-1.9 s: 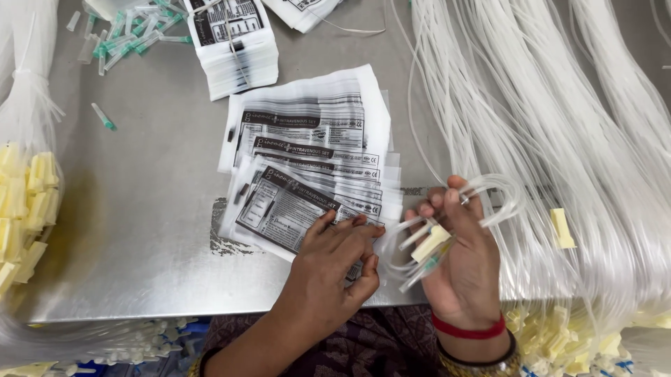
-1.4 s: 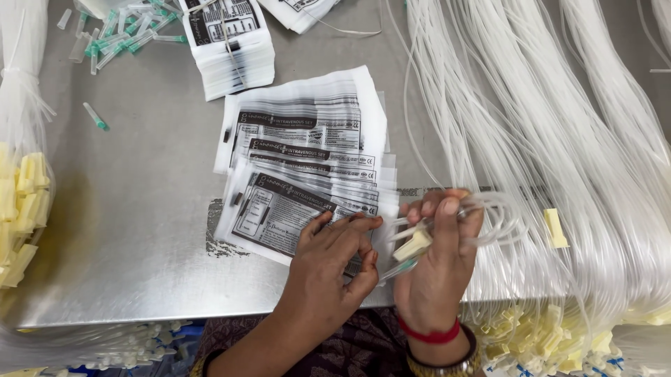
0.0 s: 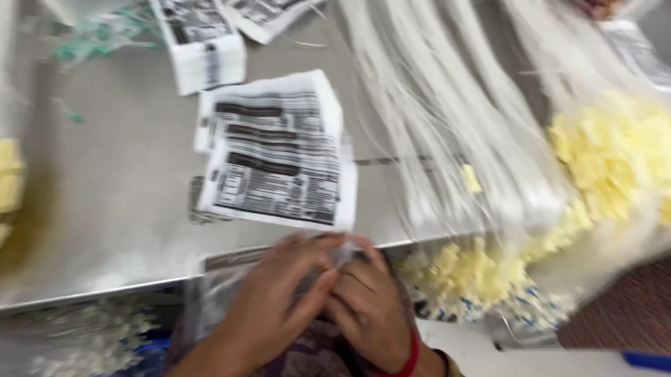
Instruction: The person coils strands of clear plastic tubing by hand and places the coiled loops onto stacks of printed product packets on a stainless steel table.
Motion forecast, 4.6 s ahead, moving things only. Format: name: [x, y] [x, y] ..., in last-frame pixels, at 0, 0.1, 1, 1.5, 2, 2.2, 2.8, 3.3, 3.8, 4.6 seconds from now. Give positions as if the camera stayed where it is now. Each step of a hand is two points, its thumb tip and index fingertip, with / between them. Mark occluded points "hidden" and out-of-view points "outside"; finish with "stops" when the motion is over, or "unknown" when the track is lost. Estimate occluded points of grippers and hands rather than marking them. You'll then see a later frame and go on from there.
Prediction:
clear IV tubing set with yellow clamp: [299, 285] [301, 307] hidden hidden hidden hidden hidden hidden hidden hidden
printed plastic pouch: [262, 288] [276, 313] hidden hidden hidden hidden hidden hidden hidden hidden
clear IV tubing set with yellow clamp: hidden hidden [387, 298] [252, 222] [200, 284] [250, 280] [260, 324] [255, 318] [281, 295] [410, 189]
left hand: [333, 289]/[325, 266] [319, 326]/[315, 276] [378, 330]/[379, 260] [124, 303]/[152, 302] [97, 282]/[129, 302] [231, 320]/[247, 319] outside [249, 326]/[255, 353] [287, 310]/[282, 268] [338, 263]/[340, 266]
right hand: [324, 295]/[325, 283] [322, 311]/[318, 297] [406, 287]/[394, 276] [386, 225]/[386, 232] [388, 236]/[392, 238] [303, 312]/[317, 310] [345, 217]/[342, 218] [295, 294]/[296, 290] [295, 266]/[279, 244] [397, 178]/[382, 181]

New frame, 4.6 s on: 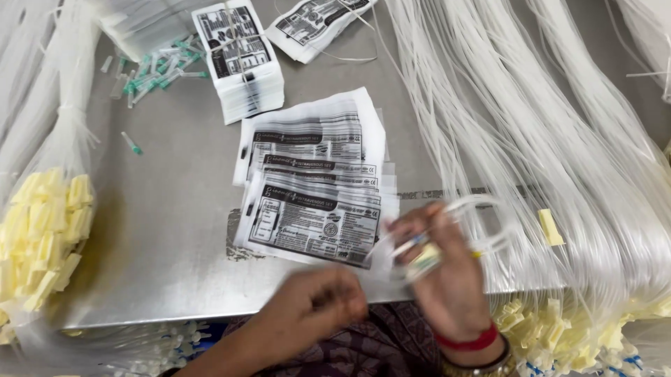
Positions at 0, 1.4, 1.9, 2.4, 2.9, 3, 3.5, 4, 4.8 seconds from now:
clear IV tubing set with yellow clamp: [451, 239] [459, 232] [430, 248] [376, 267] [289, 342] [283, 354] hidden hidden hidden
printed plastic pouch: [315, 223] [317, 230] [324, 249] [316, 283] [278, 337] [273, 347] hidden hidden hidden
left hand: [361, 326]/[365, 324] [376, 248]/[373, 241] [385, 253]/[382, 251] [383, 270]/[377, 268] [345, 337]/[346, 324] [337, 347]/[341, 333] [252, 371]/[256, 345] [356, 367]/[364, 345] [177, 327]/[198, 319]
right hand: [433, 224]/[415, 227] [446, 212]/[442, 210] [433, 228]/[402, 214] [397, 264]/[420, 228] [334, 373]/[343, 342] outside/[338, 363] [512, 359]/[492, 342] [547, 339]/[539, 332] [406, 231]/[393, 215]

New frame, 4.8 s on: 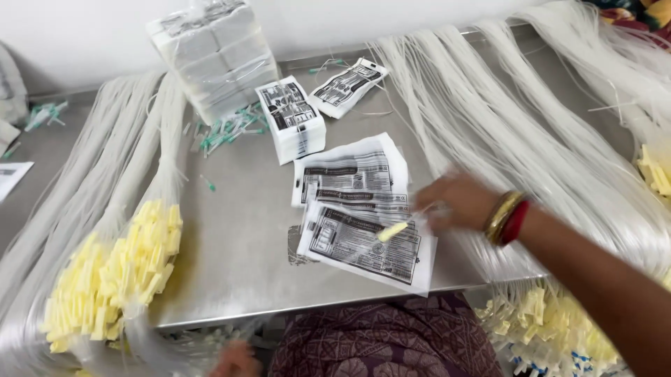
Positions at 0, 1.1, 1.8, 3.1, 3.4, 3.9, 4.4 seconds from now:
clear IV tubing set with yellow clamp: [390, 232] [212, 333] [307, 311] [389, 368] [370, 340] [386, 285] [397, 279]
right hand: [429, 232]/[416, 220] [440, 255]/[442, 263] [368, 350]/[382, 346] [393, 335]/[364, 333] [394, 299]/[368, 298] [417, 253]/[391, 236] [386, 298]/[363, 294]

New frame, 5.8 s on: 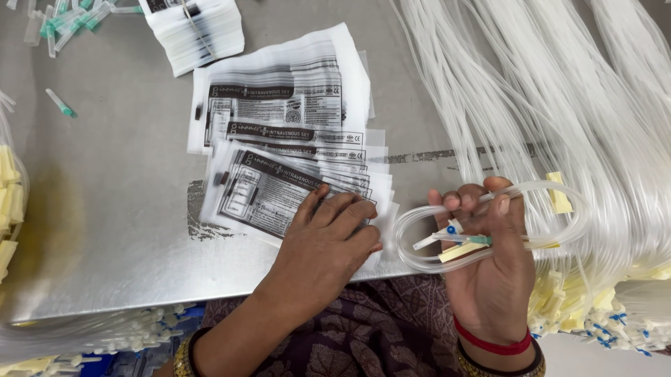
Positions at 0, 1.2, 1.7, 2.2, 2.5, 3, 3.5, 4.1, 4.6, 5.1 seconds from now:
clear IV tubing set with yellow clamp: [488, 225] [388, 262] [350, 290] [233, 343] [235, 371] hidden hidden hidden hidden hidden
printed plastic pouch: [291, 207] [286, 240] [285, 264] [239, 316] [238, 358] hidden hidden hidden hidden hidden
clear IV tubing set with yellow clamp: hidden hidden hidden hidden hidden hidden hidden [557, 284] [299, 276] outside
left hand: [377, 253]/[370, 239] [356, 254]/[359, 248] [347, 289]/[347, 285] outside/[295, 350] outside/[222, 356] outside/[319, 355] outside/[437, 357] outside/[398, 372] outside outside
right hand: [509, 201]/[487, 183] [365, 263]/[380, 192] [381, 319]/[392, 266] [314, 368]/[311, 367] outside/[352, 371] [531, 302]/[509, 291] [492, 339]/[489, 319] [592, 363]/[565, 315] [384, 252]/[369, 225] [418, 277]/[418, 279]

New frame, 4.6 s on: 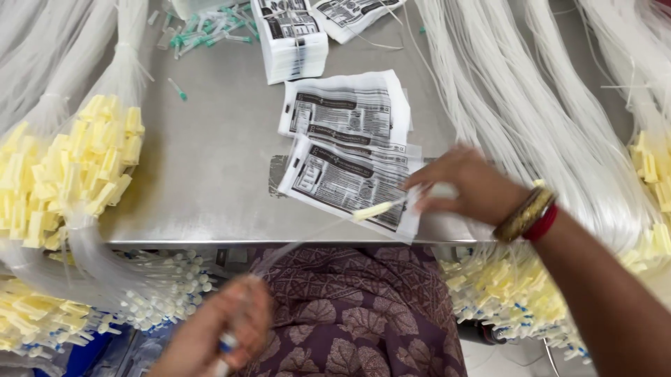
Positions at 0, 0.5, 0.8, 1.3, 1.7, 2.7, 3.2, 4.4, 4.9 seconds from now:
clear IV tubing set with yellow clamp: [356, 217] [349, 296] [288, 266] [300, 242] [304, 269] [341, 264] [483, 188] [470, 193] [460, 195]
printed plastic pouch: [348, 188] [348, 188] [348, 188] [348, 188] [348, 188] [348, 188] [348, 188] [357, 178] [354, 177]
left hand: [243, 287]/[255, 303] [298, 309]/[298, 325] [265, 239]/[276, 254] [295, 268]/[300, 270] [280, 239]/[293, 257] [350, 286]/[373, 271] [408, 229]/[397, 229] [412, 194]/[406, 195] [413, 196]/[406, 195]
right hand: [415, 210]/[404, 192] [442, 222]/[440, 229] [357, 287]/[370, 285] [366, 252]/[368, 263] [357, 291]/[357, 292] [350, 242]/[332, 201] [486, 173]/[466, 178] [468, 174]/[466, 169] [461, 175]/[441, 170]

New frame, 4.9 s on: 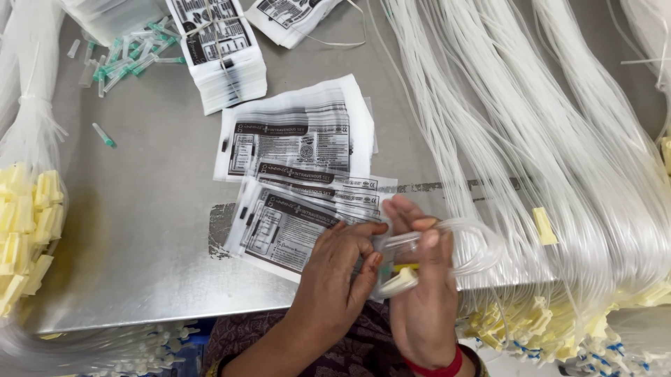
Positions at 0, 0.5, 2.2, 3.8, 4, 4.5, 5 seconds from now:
clear IV tubing set with yellow clamp: [435, 257] [411, 268] hidden hidden hidden hidden hidden
printed plastic pouch: [304, 237] [309, 255] hidden hidden hidden hidden hidden
clear IV tubing set with yellow clamp: hidden hidden hidden [261, 339] [129, 354] [14, 365] [190, 332]
left hand: [378, 256]/[370, 253] [378, 263]/[372, 266] [243, 374]/[244, 345] outside unknown
right hand: [434, 230]/[411, 221] [411, 257]/[386, 226] [492, 345]/[487, 332] [311, 370]/[335, 351] [407, 254]/[407, 254] [389, 310]/[386, 316] [301, 371]/[319, 301]

